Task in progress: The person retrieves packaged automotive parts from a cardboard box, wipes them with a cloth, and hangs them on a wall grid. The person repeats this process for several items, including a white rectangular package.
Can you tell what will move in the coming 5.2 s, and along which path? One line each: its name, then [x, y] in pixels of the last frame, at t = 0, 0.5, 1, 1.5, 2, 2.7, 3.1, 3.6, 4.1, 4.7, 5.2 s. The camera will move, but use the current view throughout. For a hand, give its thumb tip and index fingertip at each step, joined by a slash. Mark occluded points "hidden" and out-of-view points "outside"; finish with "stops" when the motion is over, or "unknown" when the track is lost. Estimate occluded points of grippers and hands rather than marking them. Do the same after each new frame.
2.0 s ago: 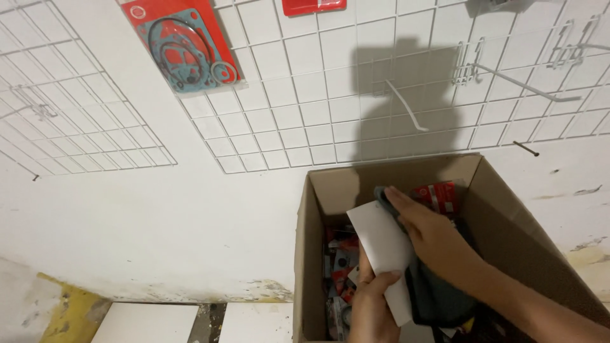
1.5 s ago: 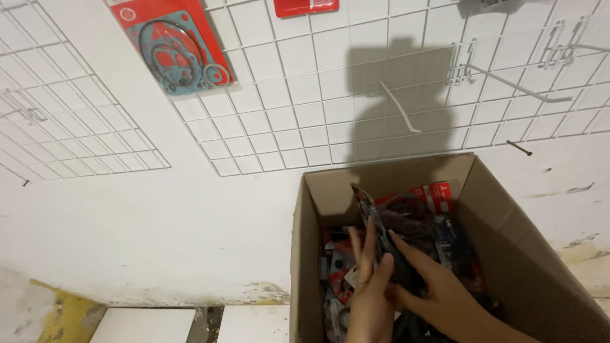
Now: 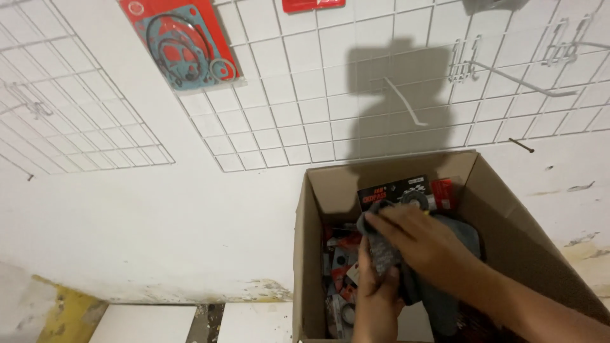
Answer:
oil seal blister pack with white back: [396, 233] [394, 244] [398, 240] [396, 236] [382, 230] [390, 233] [400, 235] [398, 225] [385, 228] stops
dark gray and yellow cloth: [443, 281] [440, 279] [454, 273] [463, 291] [438, 309] [436, 305] [445, 296] [431, 297] [430, 300] [422, 316] [435, 299]
left hand: [390, 271]/[368, 239] [398, 279]/[376, 234] [390, 276]/[369, 235] [386, 272]/[366, 232] [363, 258]/[361, 242] [376, 260]/[371, 235] [384, 258]/[377, 233] [412, 279]/[379, 231] [398, 286]/[363, 231] [396, 283]/[367, 225] [394, 280]/[364, 227]
right hand: [390, 243]/[370, 215] [414, 219]/[386, 191] [436, 208]/[416, 183] [446, 242]/[427, 218] [422, 298]/[404, 270] [417, 258]/[403, 230] [446, 246]/[424, 221] [406, 241]/[386, 221] [435, 262]/[412, 236] [420, 297]/[393, 268] [445, 264]/[429, 239]

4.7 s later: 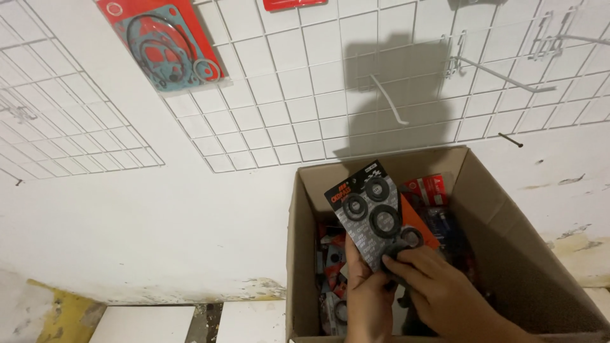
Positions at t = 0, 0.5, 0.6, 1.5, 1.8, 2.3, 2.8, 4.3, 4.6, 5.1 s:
oil seal blister pack with white back: [380, 223] [379, 222] [382, 224] [394, 230] [393, 225] [394, 222] [383, 228] [398, 213] [395, 215] [393, 217]
dark gray and yellow cloth: [415, 310] [428, 293] [434, 295] [433, 296] [417, 303] [416, 296] [420, 284] [423, 299] [420, 279] [411, 291]
left hand: [389, 277]/[359, 221] [387, 274]/[357, 223] [389, 279]/[362, 226] [393, 284]/[374, 227] [396, 283]/[376, 222] [387, 268]/[371, 231] [388, 268]/[368, 229] [373, 241]/[378, 220] [371, 244]/[376, 223] [371, 246]/[372, 221]
right hand: [413, 291]/[386, 263] [437, 258]/[422, 233] [438, 258]/[421, 234] [424, 256]/[409, 233] [417, 269]/[401, 243] [397, 260]/[377, 233] [379, 226]/[362, 198] [412, 244]/[390, 220] [429, 228]/[411, 202] [415, 253]/[401, 232]

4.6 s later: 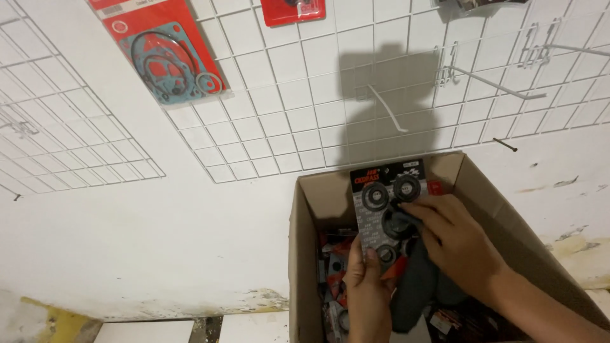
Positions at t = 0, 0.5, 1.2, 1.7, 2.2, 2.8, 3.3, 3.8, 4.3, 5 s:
oil seal blister pack with white back: [392, 220] [390, 222] [399, 209] [388, 222] [386, 222] [387, 224] [386, 218] [378, 220] [385, 223] [386, 229]
dark gray and yellow cloth: [417, 281] [409, 294] [401, 288] [420, 283] [420, 278] [419, 289] [408, 300] [420, 302] [421, 290] [424, 270]
left hand: [369, 249]/[373, 228] [369, 250]/[370, 226] [376, 254]/[371, 229] [376, 255]/[375, 229] [369, 249]/[364, 229] [370, 252]/[364, 230] [365, 250]/[356, 225] [357, 249]/[350, 226] [366, 253]/[356, 228] [375, 252]/[369, 229]
right hand: [424, 231]/[406, 207] [412, 257]/[398, 236] [383, 248]/[372, 223] [388, 217]/[370, 194] [420, 233]/[398, 220] [407, 250]/[392, 230] [408, 262]/[387, 242] [429, 270]/[408, 248] [418, 239]/[394, 219] [394, 197]/[381, 184]

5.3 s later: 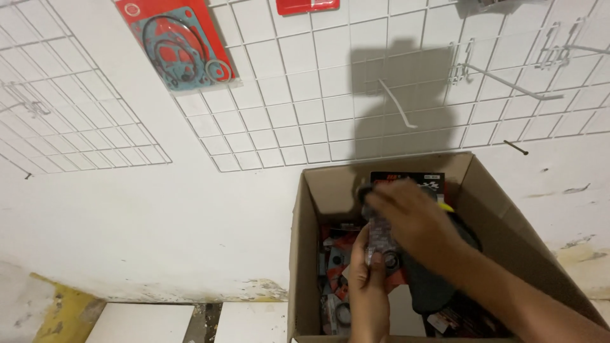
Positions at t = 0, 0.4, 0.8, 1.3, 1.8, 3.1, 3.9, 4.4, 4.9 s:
oil seal blister pack with white back: [391, 227] [378, 220] [384, 221] [378, 218] [397, 222] outside outside outside outside
dark gray and yellow cloth: [431, 276] [422, 293] [430, 290] [413, 306] [421, 280] hidden hidden hidden hidden
left hand: [377, 253]/[373, 227] [360, 249]/[351, 226] [359, 249]/[354, 226] [362, 251]/[358, 227] [378, 256]/[375, 229] outside unknown
right hand: [382, 210]/[370, 196] [430, 243]/[410, 228] [436, 250]/[417, 230] [421, 282]/[403, 265] [423, 238]/[409, 214] outside unknown

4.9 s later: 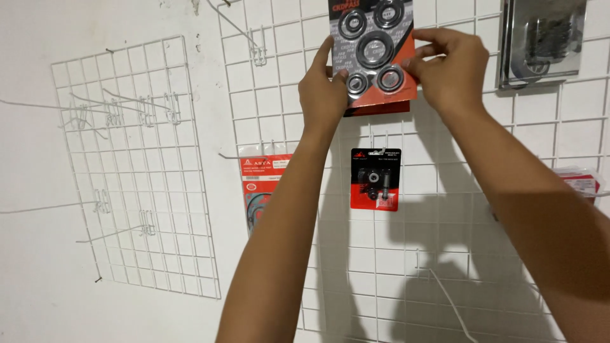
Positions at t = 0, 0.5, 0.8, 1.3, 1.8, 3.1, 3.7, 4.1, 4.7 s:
oil seal blister pack with white back: [374, 48] [373, 60] [375, 67] [374, 104] hidden hidden hidden hidden hidden
left hand: [342, 74]/[329, 38] [344, 84]/[333, 50] [334, 104]/[336, 60] [346, 157]/[333, 124] outside/[406, 330] outside outside outside outside
right hand: [413, 68]/[413, 37] [417, 84]/[412, 53] [418, 99]/[416, 69] [416, 155]/[422, 127] outside outside outside outside outside

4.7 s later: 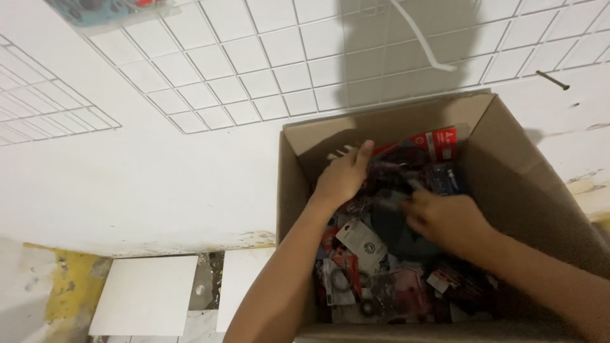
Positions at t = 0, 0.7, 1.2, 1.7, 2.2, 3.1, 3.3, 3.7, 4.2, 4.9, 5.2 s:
dark gray and yellow cloth: [405, 233] [416, 237] [508, 282] hidden [591, 331] hidden hidden hidden hidden hidden hidden
white-backed card package: [403, 246] [419, 189] [432, 219] [475, 324] stops
gray blister pack with red stripe: hidden hidden [355, 174] [376, 202] [404, 183] [404, 200] [410, 206] [406, 215] [405, 209] [396, 190] [370, 173]
left hand: [373, 142]/[360, 155] [397, 218]/[376, 189] [361, 170]/[349, 136] [397, 143]/[385, 150] [387, 163]/[395, 144] [375, 161]/[404, 165] [390, 163]/[412, 168] [393, 162]/[420, 163] [392, 162]/[428, 172] [370, 137]/[374, 146] [329, 139]/[393, 132]
right hand: [415, 222]/[413, 213] [453, 217]/[455, 214] [460, 151]/[466, 143] [407, 179]/[411, 162] [484, 129]/[494, 131] [446, 181]/[433, 158] [442, 162]/[425, 148] [419, 200]/[402, 182] [436, 159]/[430, 147] [431, 177]/[418, 170] [417, 214]/[414, 201]

